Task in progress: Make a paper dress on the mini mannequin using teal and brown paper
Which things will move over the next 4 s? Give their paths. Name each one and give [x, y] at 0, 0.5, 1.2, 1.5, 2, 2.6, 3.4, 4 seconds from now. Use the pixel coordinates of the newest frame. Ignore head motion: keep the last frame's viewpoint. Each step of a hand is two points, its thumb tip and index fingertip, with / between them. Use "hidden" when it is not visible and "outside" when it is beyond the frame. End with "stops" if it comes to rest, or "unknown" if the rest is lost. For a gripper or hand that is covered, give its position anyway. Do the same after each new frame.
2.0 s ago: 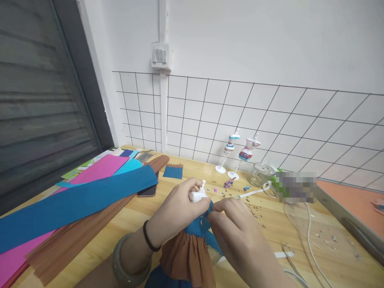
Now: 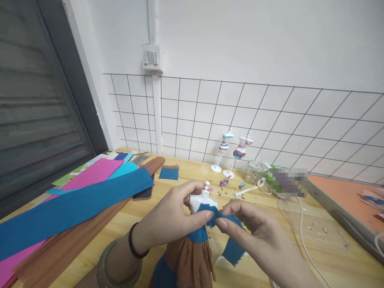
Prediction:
mini mannequin in teal and brown paper dress: [195, 239] [195, 240] [195, 240] [195, 241] [195, 241] [197, 243] [198, 250] [199, 246]
teal paper strip with zigzag edge: [231, 226] [231, 228] [226, 232] [227, 229] [226, 228] [228, 228] [229, 234] [233, 230]
left hand: [210, 214]/[210, 191] [208, 217]/[210, 192] [208, 213]/[211, 192] [209, 216]/[212, 193] [208, 214]/[210, 192] [209, 218]/[212, 197] [211, 227]/[216, 196] [228, 226]/[218, 201]
right hand: [217, 217]/[220, 222] [216, 220]/[215, 228] [216, 223]/[211, 230] [215, 216]/[215, 226] [216, 217]/[212, 225] [216, 215]/[219, 222] [218, 220]/[229, 229] [217, 215]/[226, 216]

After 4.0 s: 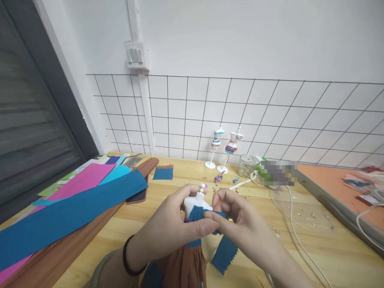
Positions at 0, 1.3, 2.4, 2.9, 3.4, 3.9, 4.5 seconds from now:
mini mannequin in teal and brown paper dress: [188, 246] [185, 238] [186, 242] [187, 244] [184, 244] [182, 243] [179, 242]
teal paper strip with zigzag edge: [222, 226] [217, 220] [218, 223] [217, 223] [217, 223] [218, 227] [213, 233]
left hand: [216, 222]/[208, 198] [201, 213]/[197, 180] [201, 220]/[203, 187] [202, 217]/[203, 186] [206, 222]/[204, 188] [198, 225]/[202, 187] [190, 231]/[199, 189]
right hand: [206, 212]/[215, 212] [208, 212]/[214, 223] [208, 212]/[213, 218] [207, 209]/[216, 214] [207, 216]/[213, 217] [205, 231]/[212, 237] [201, 232]/[203, 243]

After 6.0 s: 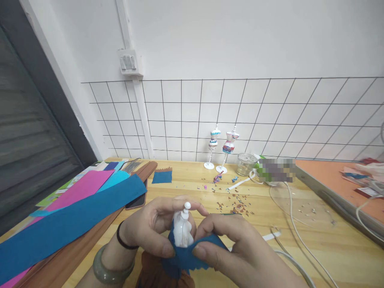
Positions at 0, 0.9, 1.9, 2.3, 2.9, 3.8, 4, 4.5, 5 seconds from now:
mini mannequin in teal and brown paper dress: [175, 260] [179, 258] [176, 255] [180, 263] [188, 258] [207, 248] [201, 241] [192, 234] [186, 227]
teal paper strip with zigzag edge: [199, 251] [203, 241] [206, 229] [204, 244] [210, 241] [227, 223] [222, 226] [214, 214] [218, 216]
left hand: [171, 270]/[202, 209] [175, 259]/[203, 207] [195, 244]/[210, 192] [194, 274]/[206, 181] [188, 212]/[205, 181] [204, 231]/[210, 191] [218, 247]/[209, 186] [206, 223]/[202, 185] [197, 209]/[192, 177]
right hand: [192, 247]/[195, 252] [194, 240]/[194, 249] [203, 223]/[201, 218] [211, 213]/[207, 208] [211, 203]/[213, 221] [223, 186]/[223, 201] [220, 190]/[219, 206] [213, 199]/[203, 191] [212, 209]/[225, 224]

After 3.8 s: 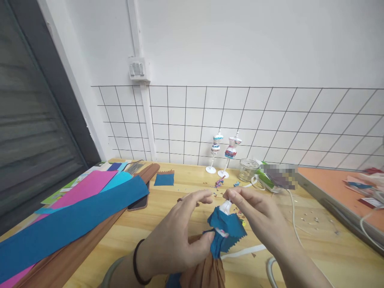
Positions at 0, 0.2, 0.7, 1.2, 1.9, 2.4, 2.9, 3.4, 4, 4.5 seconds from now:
mini mannequin in teal and brown paper dress: [211, 250] [205, 243] [196, 236] [189, 229] [190, 231] [191, 234] [191, 239] [188, 238] [186, 241] [184, 243]
teal paper strip with zigzag edge: [230, 226] [226, 228] [217, 217] [221, 219] [224, 218] [225, 222] [226, 229] [225, 227] [224, 230] [223, 232]
left hand: [208, 233]/[213, 194] [221, 249]/[213, 190] [210, 226]/[205, 188] [200, 212]/[196, 180] [204, 212]/[200, 182] [211, 219]/[213, 192] [210, 225]/[213, 194] [211, 224]/[218, 208] [211, 220]/[215, 197] [212, 221]/[218, 204]
right hand: [227, 190]/[226, 204] [224, 193]/[222, 209] [217, 201]/[207, 195] [216, 211]/[228, 227] [217, 208]/[214, 219] [214, 212]/[216, 221] [215, 209]/[218, 231] [214, 212]/[217, 223] [214, 213]/[215, 233] [214, 216]/[216, 233]

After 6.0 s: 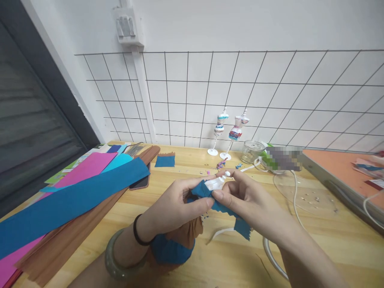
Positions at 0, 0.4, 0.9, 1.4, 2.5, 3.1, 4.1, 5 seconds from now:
mini mannequin in teal and brown paper dress: [190, 215] [190, 216] [189, 217] [204, 196] [199, 195] [201, 193] [197, 196] [189, 201]
teal paper strip with zigzag edge: [224, 206] [218, 203] [214, 205] [223, 190] [213, 191] [210, 194] [212, 202] [214, 191]
left hand: [215, 202]/[221, 197] [217, 216]/[218, 205] [210, 208]/[203, 168] [208, 184]/[208, 185] [208, 181]/[201, 193] [201, 179]/[208, 176] [214, 199]/[215, 183] [198, 181]/[196, 176]
right hand: [213, 189]/[215, 181] [216, 188]/[214, 171] [215, 184]/[219, 181] [232, 180]/[242, 178] [224, 183]/[234, 185] [221, 187]/[230, 191] [216, 187]/[220, 180] [215, 185]/[222, 194]

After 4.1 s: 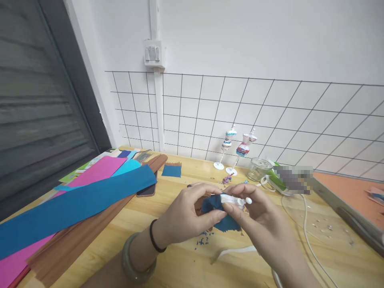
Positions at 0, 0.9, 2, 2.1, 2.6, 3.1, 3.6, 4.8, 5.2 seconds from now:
mini mannequin in teal and brown paper dress: [209, 209] [201, 213] [205, 213] stops
teal paper strip with zigzag edge: [223, 216] [225, 206] [232, 210] stops
left hand: [226, 213]/[226, 198] [210, 194]/[208, 189] [215, 205]/[215, 194] [215, 205]/[214, 194] [216, 206]/[215, 195] stops
right hand: [228, 201]/[231, 196] [226, 200]/[232, 210] [227, 208]/[227, 216] [227, 206]/[228, 217] [227, 210]/[226, 216] [227, 209]/[225, 217] [227, 210]/[224, 215] [229, 210]/[224, 219] [229, 211]/[225, 215]

